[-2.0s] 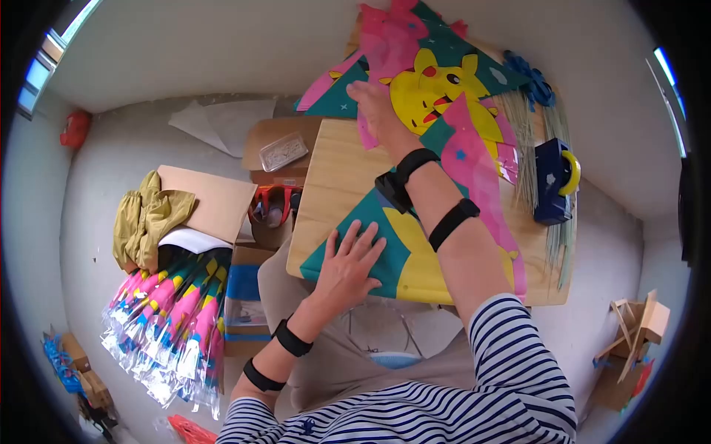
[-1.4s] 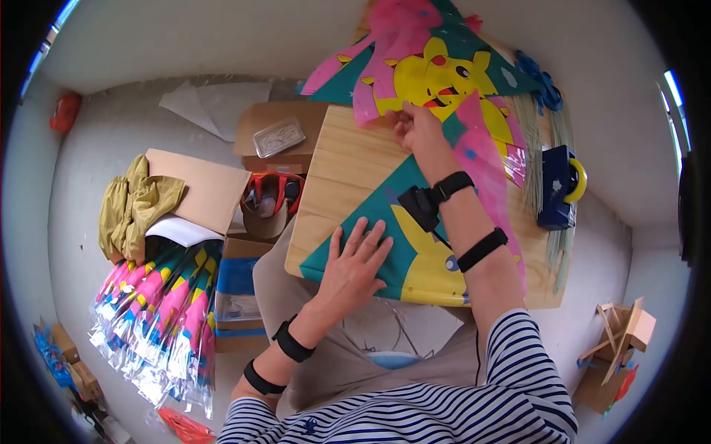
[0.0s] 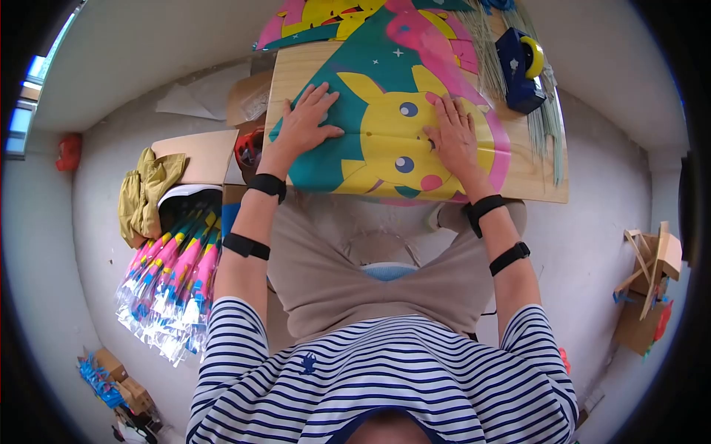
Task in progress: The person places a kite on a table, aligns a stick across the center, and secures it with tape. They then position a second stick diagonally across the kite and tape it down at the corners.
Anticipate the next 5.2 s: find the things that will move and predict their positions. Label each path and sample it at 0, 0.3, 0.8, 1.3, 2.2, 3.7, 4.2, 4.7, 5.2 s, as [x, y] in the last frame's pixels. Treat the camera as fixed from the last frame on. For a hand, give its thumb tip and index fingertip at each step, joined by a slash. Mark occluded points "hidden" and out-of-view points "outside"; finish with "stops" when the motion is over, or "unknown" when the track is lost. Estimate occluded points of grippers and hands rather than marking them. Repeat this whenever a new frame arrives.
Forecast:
teal and pink Pikachu kite sheet: [394, 124] [393, 125] [395, 134] stops
left hand: [335, 132]/[334, 95] [367, 172]/[371, 137] [368, 183]/[371, 153] [311, 172]/[301, 143] [355, 195]/[351, 162] [349, 200]/[337, 171] [330, 197]/[314, 167] unknown
right hand: [427, 128]/[441, 100] [383, 167]/[391, 131] [377, 179]/[384, 144] [376, 180]/[384, 144] [395, 193]/[411, 159] [369, 211]/[374, 171] [456, 194]/[473, 165] [542, 128]/[549, 127] [549, 130]/[548, 126]

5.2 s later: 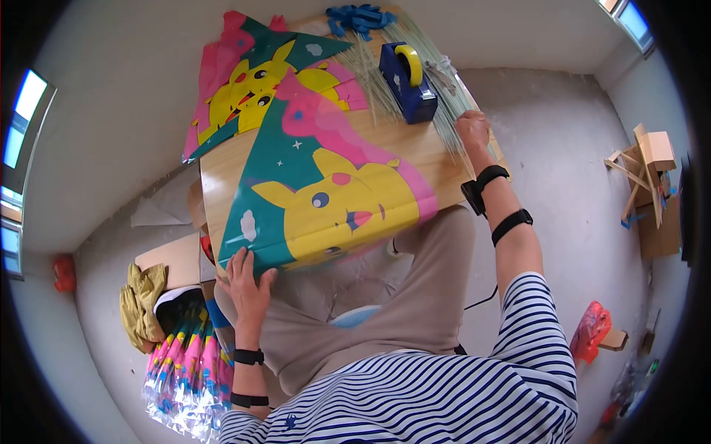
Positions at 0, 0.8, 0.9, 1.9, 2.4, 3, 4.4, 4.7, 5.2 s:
thin pale green stick: [475, 124] [309, 233] [308, 233] [317, 230] [315, 231] [314, 230] [319, 227] [318, 227] [312, 223]
left hand: [272, 273]/[251, 255] [267, 264]/[262, 257] [273, 255]/[270, 249] [285, 241]/[284, 241] [284, 241]/[285, 241] [285, 239]/[287, 239] [294, 238]/[290, 226] [284, 238]/[284, 227] [284, 223]/[277, 203]
right hand: [461, 122]/[459, 119] [355, 228]/[351, 228] [355, 226]/[350, 226] [352, 224]/[349, 221] [353, 224]/[350, 220] [352, 223]/[350, 220] [354, 224]/[350, 220] [358, 221]/[353, 217] [377, 183]/[374, 160]

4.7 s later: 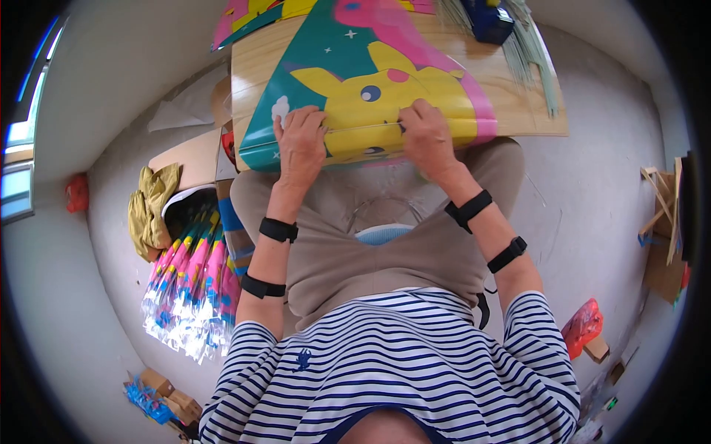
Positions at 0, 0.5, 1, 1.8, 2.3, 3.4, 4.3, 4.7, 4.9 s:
thin pale green stick: [362, 125] [379, 114] stops
thin pale green stick: hidden hidden hidden [532, 52] [525, 47] [438, 79] [396, 110] [438, 108] [489, 119]
strip of clear tape: hidden hidden hidden hidden hidden hidden [501, 24] [517, 40] [550, 121]
left hand: [322, 130]/[325, 117] [324, 114]/[320, 91] [327, 113]/[321, 90] [342, 173]/[345, 152] [363, 156]/[369, 137] [458, 104]/[459, 94] [393, 109]/[391, 111] [432, 102]/[431, 102] [486, 110]/[486, 110]
right hand: [412, 125]/[409, 118] [438, 90]/[439, 65] [449, 90]/[449, 69] [531, 54]/[532, 53] [527, 49]/[525, 47] [511, 185]/[512, 186] [504, 14]/[505, 16] [534, 38]/[530, 39] [576, 212]/[573, 213]

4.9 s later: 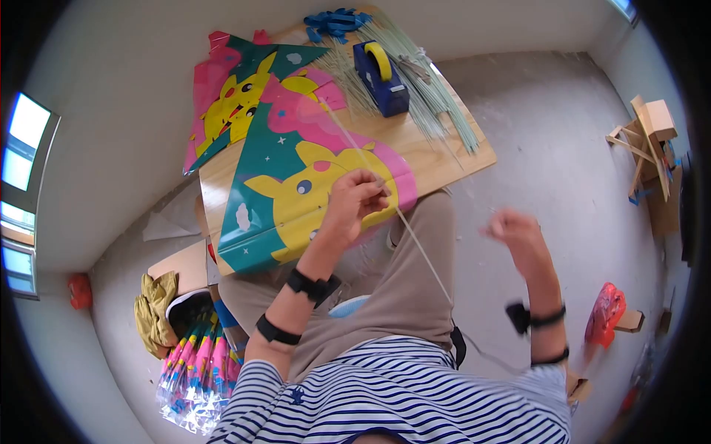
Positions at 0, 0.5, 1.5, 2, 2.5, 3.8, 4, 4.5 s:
thin pale green stick: [383, 189] [434, 192] [422, 175] [396, 131] [422, 201] [428, 98] [440, 140] [440, 140]
strip of clear tape: [442, 164] [459, 214] [454, 206] [460, 189] [469, 220] [439, 191] stops
left hand: [378, 183]/[378, 183] [433, 170]/[431, 168] [425, 160]/[425, 157] [389, 109]/[389, 107] [435, 181]/[434, 182] [423, 64]/[422, 63] [406, 73]/[402, 71] [399, 97]/[398, 101]
right hand: [497, 230]/[496, 232] [501, 291]/[499, 296] [501, 291]/[501, 290] [517, 296]/[517, 295] [505, 299]/[505, 297] [485, 292]/[486, 290] stops

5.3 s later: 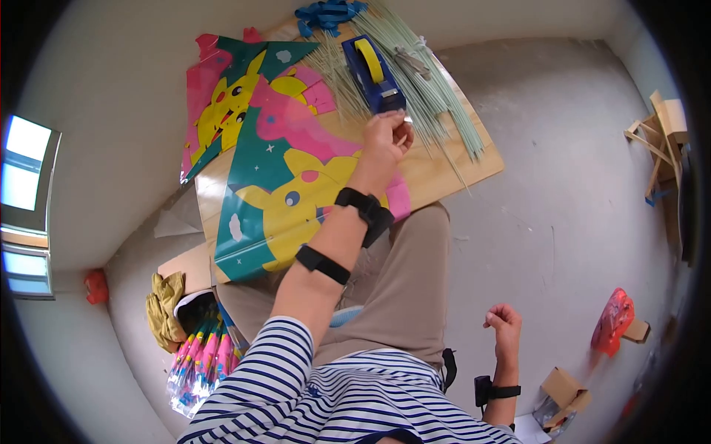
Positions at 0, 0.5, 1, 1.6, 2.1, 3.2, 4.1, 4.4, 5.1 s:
strip of clear tape: [449, 216] [362, 231] [248, 274] [243, 253] [260, 240] [269, 237] [261, 242] [270, 236] [273, 235]
left hand: [400, 113]/[395, 113] [227, 148]/[226, 136] [152, 282]/[147, 278] [174, 277]/[171, 276] [185, 263]/[184, 262] unknown
right hand: [490, 317]/[490, 316] [475, 296]/[476, 294] [397, 243]/[395, 239] [361, 197]/[360, 192] [367, 186]/[368, 184] [356, 186]/[357, 187] [358, 191]/[364, 193] [368, 191]/[377, 194] [370, 190]/[376, 190]

